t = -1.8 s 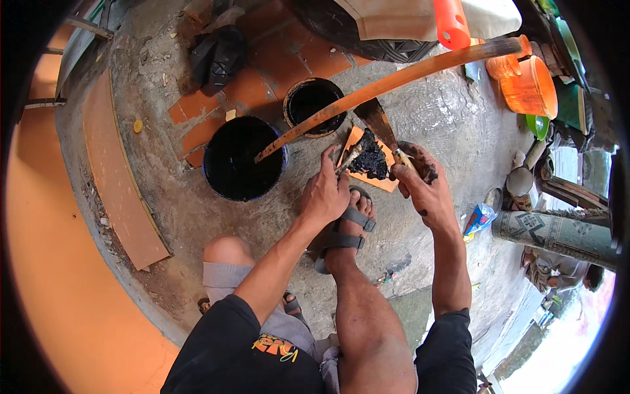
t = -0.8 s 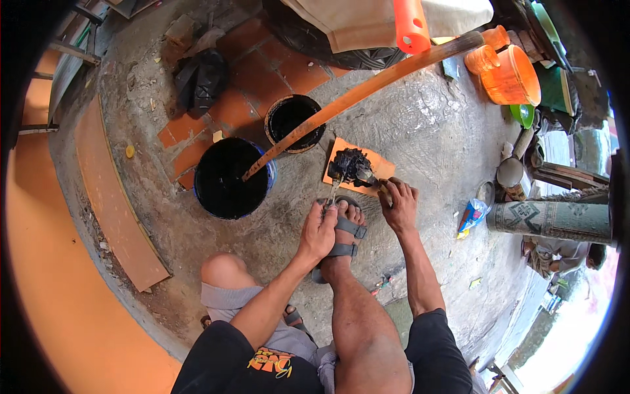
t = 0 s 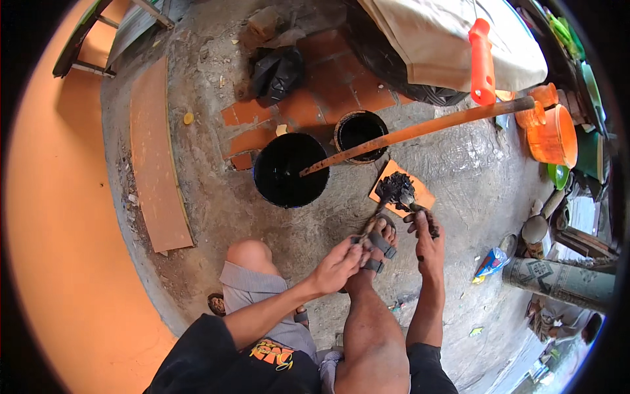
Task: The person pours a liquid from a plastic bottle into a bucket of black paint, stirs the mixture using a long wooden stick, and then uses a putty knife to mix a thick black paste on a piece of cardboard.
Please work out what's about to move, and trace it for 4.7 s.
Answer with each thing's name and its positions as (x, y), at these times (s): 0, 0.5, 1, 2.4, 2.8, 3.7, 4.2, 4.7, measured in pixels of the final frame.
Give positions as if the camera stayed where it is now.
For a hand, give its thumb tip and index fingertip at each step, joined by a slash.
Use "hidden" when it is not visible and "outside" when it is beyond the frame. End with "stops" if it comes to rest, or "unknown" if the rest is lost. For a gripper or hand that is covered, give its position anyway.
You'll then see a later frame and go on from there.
long wooden stick: (413, 131) (416, 147) (413, 156) (434, 168) (427, 162) (409, 138) (425, 145) (416, 163)
paint-covered brush: (373, 219) (254, 169) (248, 193) (252, 193) (248, 192) (246, 195) (253, 197) (258, 214)
left hand: (358, 243)/(369, 244) (250, 205)/(259, 205) (241, 221)/(247, 224) (251, 218)/(247, 223) (259, 221)/(247, 226) (259, 226)/(245, 224) (266, 235)/(248, 227) (284, 252)/(263, 242)
right hand: (418, 210)/(410, 208) (338, 158)/(341, 161) (315, 174)/(317, 169) (330, 176)/(326, 172) (324, 183)/(320, 178) (312, 175)/(313, 172) (324, 180)/(324, 178) (325, 173)/(323, 179)

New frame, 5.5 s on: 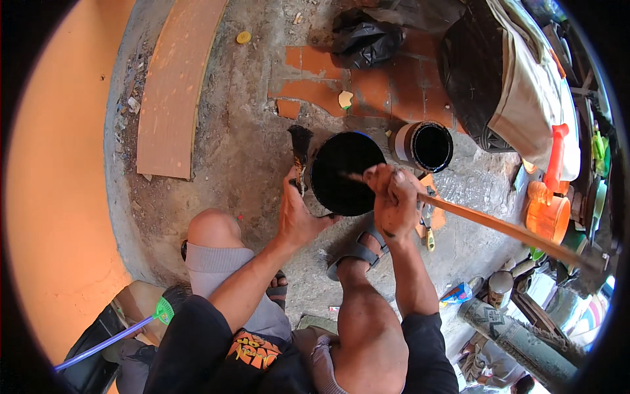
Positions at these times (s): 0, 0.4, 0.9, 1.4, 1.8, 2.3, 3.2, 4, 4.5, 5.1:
long wooden stick: (472, 215) (473, 231) (482, 228) (481, 246) (470, 259) (479, 285) (445, 286) (480, 268) (470, 270) (473, 271)
blue bucket of black paint: (348, 174) (346, 173) (367, 186) (381, 193) (379, 193) (377, 193) (364, 184) (386, 193) stops
paint-covered brush: (299, 165) (293, 156) (322, 157) (337, 160) (336, 159) (332, 158) (318, 149) (340, 157) stops
left hand: (338, 211)/(301, 165) (343, 208)/(308, 154) (357, 216)/(337, 156) (364, 217)/(350, 159) (365, 217)/(353, 160) (362, 217)/(349, 159) (354, 218)/(348, 169) (371, 218)/(358, 158) (368, 218)/(354, 156) (368, 219)/(352, 154)
right hand: (398, 174)/(390, 191) (391, 180)/(373, 184) (407, 194)/(397, 191) (439, 206)/(426, 220) (441, 215)/(419, 223) (424, 225)/(409, 242) (392, 203)/(381, 208) (431, 211)/(427, 213) (440, 211)/(425, 225) (442, 219)/(428, 230)

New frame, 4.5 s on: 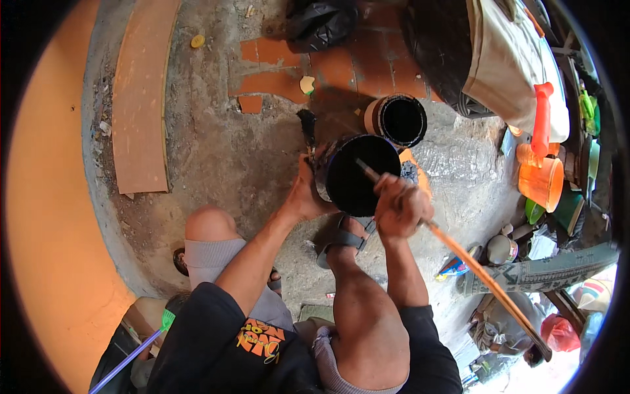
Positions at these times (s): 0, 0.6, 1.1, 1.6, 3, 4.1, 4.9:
long wooden stick: (458, 250) (461, 251) (476, 233) (469, 252) (482, 233) (472, 264) (458, 251)
right hand: (417, 189)/(404, 206) (420, 198)/(407, 210) (436, 189)/(419, 200) (427, 208)/(414, 217) (431, 190)/(421, 190) (414, 202)/(408, 213) (413, 192)/(398, 203)

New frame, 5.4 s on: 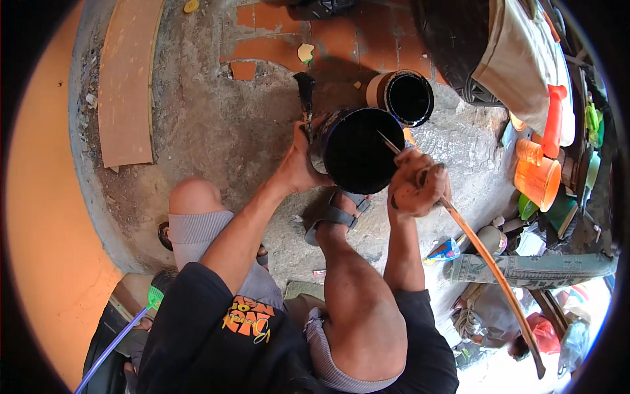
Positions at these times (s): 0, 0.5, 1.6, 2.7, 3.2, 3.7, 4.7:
long wooden stick: (472, 236) (469, 259) (466, 253) (465, 270) (476, 247) (472, 245) (461, 283)
left hand: (336, 176)/(312, 109) (339, 175)/(320, 109) (336, 174)/(321, 111) (339, 174)/(322, 110) (341, 177)/(325, 110) (345, 183)/(329, 119) (342, 180)/(327, 118)
right hand: (432, 165)/(416, 181) (438, 187)/(418, 201) (435, 187)/(418, 198) (425, 200)/(408, 210) (438, 187)/(423, 204) (447, 199)/(422, 210) (424, 198)/(404, 213)

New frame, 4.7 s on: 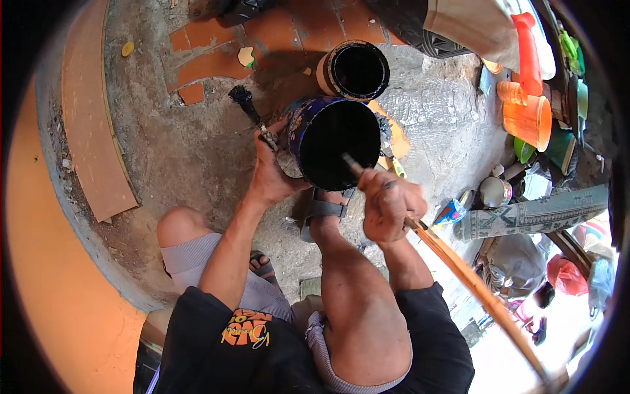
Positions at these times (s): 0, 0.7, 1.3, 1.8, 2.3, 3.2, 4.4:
long wooden stick: (458, 264) (459, 247) (460, 241) (451, 243) (460, 232) (461, 265) (464, 230)
right hand: (395, 179)/(381, 198) (415, 188)/(392, 207) (402, 182)/(387, 202) (412, 193)/(394, 207) (401, 178)/(388, 194) (405, 181)/(396, 203) (436, 188)/(413, 201)

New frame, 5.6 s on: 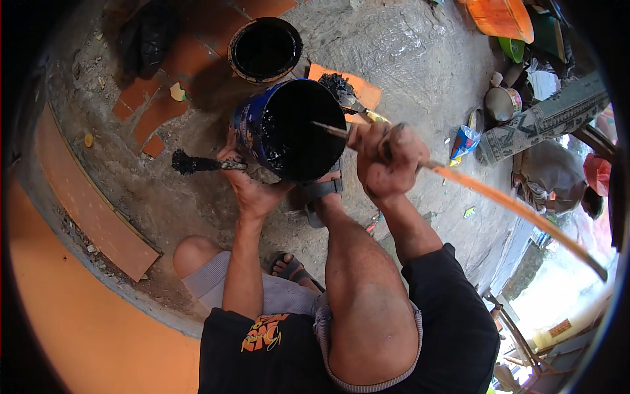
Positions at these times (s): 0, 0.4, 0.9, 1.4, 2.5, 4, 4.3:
long wooden stick: (465, 181) (454, 176) (454, 179) (449, 190) (459, 160) (448, 167) (449, 172)
blue bucket of black paint: (292, 131) (284, 131) (281, 126) (281, 128) (263, 132) (270, 126) (275, 126)
paint-covered brush: (209, 164) (198, 166) (192, 158) (193, 162) stops
left hand: (298, 169)/(236, 135) (290, 169)/(231, 136) (289, 165)/(232, 133) (285, 167)/(229, 136) (274, 167)/(227, 142) (277, 165)/(230, 140) (282, 167)/(231, 138)
right hand: (397, 133)/(383, 161) (392, 125)/(365, 152) (353, 112)/(343, 140) (365, 137)/(350, 158) (348, 133)/(345, 162) (340, 133)/(330, 152) (338, 132)/(340, 153)

